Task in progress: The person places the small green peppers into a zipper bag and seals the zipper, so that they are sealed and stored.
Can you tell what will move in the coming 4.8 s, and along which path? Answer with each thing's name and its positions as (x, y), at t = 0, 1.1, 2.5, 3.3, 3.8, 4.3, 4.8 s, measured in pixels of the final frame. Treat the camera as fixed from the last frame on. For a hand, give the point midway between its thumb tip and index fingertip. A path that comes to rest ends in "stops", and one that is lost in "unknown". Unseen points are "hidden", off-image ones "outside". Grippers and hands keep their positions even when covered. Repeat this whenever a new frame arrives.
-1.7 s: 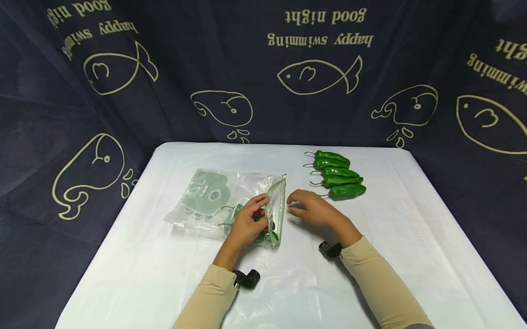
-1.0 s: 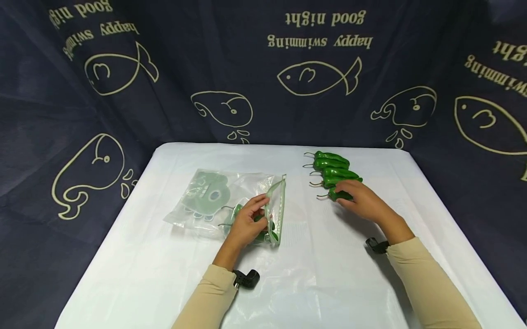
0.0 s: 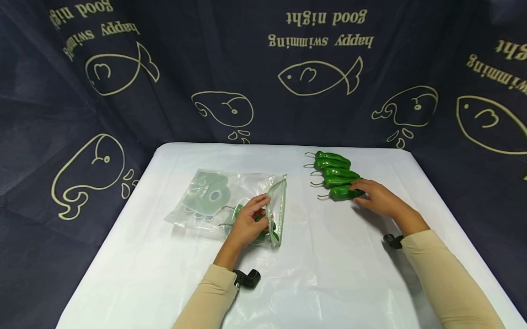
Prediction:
small green pepper: (346, 193) (346, 197) (341, 201) (326, 199) (314, 202) (305, 206) (295, 207)
right hand: (355, 196) (353, 197) (350, 204) (336, 204) (324, 208) (315, 212) (304, 212)

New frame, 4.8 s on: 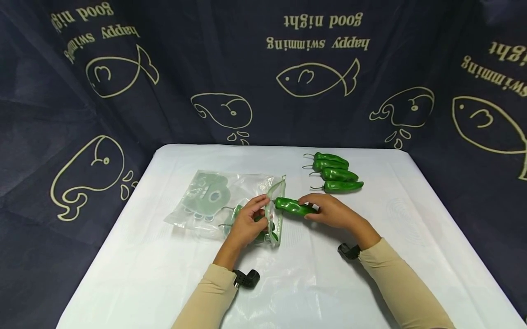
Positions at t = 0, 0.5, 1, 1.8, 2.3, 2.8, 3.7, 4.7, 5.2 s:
small green pepper: (294, 207) (285, 209) (279, 211) (273, 211) (268, 210) (265, 210) (258, 207) (254, 205) (245, 201)
right hand: (303, 212) (292, 213) (285, 214) (281, 211) (279, 213) (278, 211) (277, 213) (275, 213) (277, 208)

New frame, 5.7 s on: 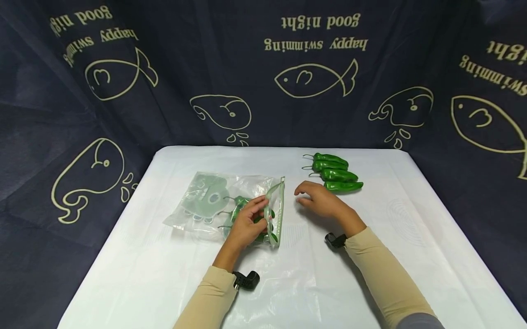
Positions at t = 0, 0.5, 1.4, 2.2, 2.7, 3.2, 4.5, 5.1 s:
small green pepper: (343, 187) (343, 187) (340, 188) (339, 188) (335, 189) (331, 190) (314, 196) (298, 204)
right hand: (297, 198) (324, 194) (347, 190) (343, 190) (341, 191) (337, 191) (319, 201) (304, 208)

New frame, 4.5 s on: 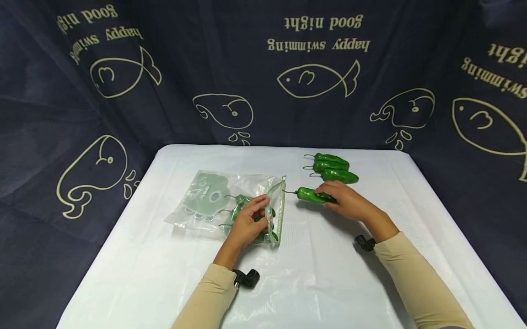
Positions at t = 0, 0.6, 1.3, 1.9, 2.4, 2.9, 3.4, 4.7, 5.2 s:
small green pepper: (315, 196) (299, 203) (285, 202) (281, 202) (279, 201) (275, 200) (273, 199) (263, 195) (261, 194)
right hand: (320, 201) (305, 207) (290, 206) (290, 205) (288, 204) (285, 204) (284, 203) (279, 202) (278, 202)

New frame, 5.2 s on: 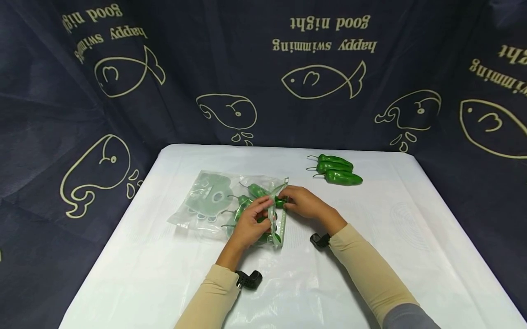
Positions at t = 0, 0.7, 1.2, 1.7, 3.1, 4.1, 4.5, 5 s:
small green pepper: (343, 178) (343, 178) (343, 178) (343, 178) (341, 179) (335, 184) (334, 184) (331, 185)
right hand: (281, 203) (281, 204) (282, 204) (298, 197) (343, 182) (339, 183) (337, 185) (334, 186)

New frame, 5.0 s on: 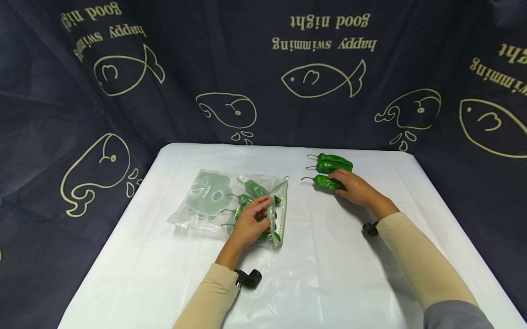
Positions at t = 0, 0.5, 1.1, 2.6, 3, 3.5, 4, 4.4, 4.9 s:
small green pepper: (330, 184) (324, 191) (316, 209) (288, 222) (282, 221) (279, 223) (279, 223) (277, 222) (274, 223)
right hand: (334, 185) (328, 194) (319, 213) (291, 227) (287, 226) (283, 226) stops

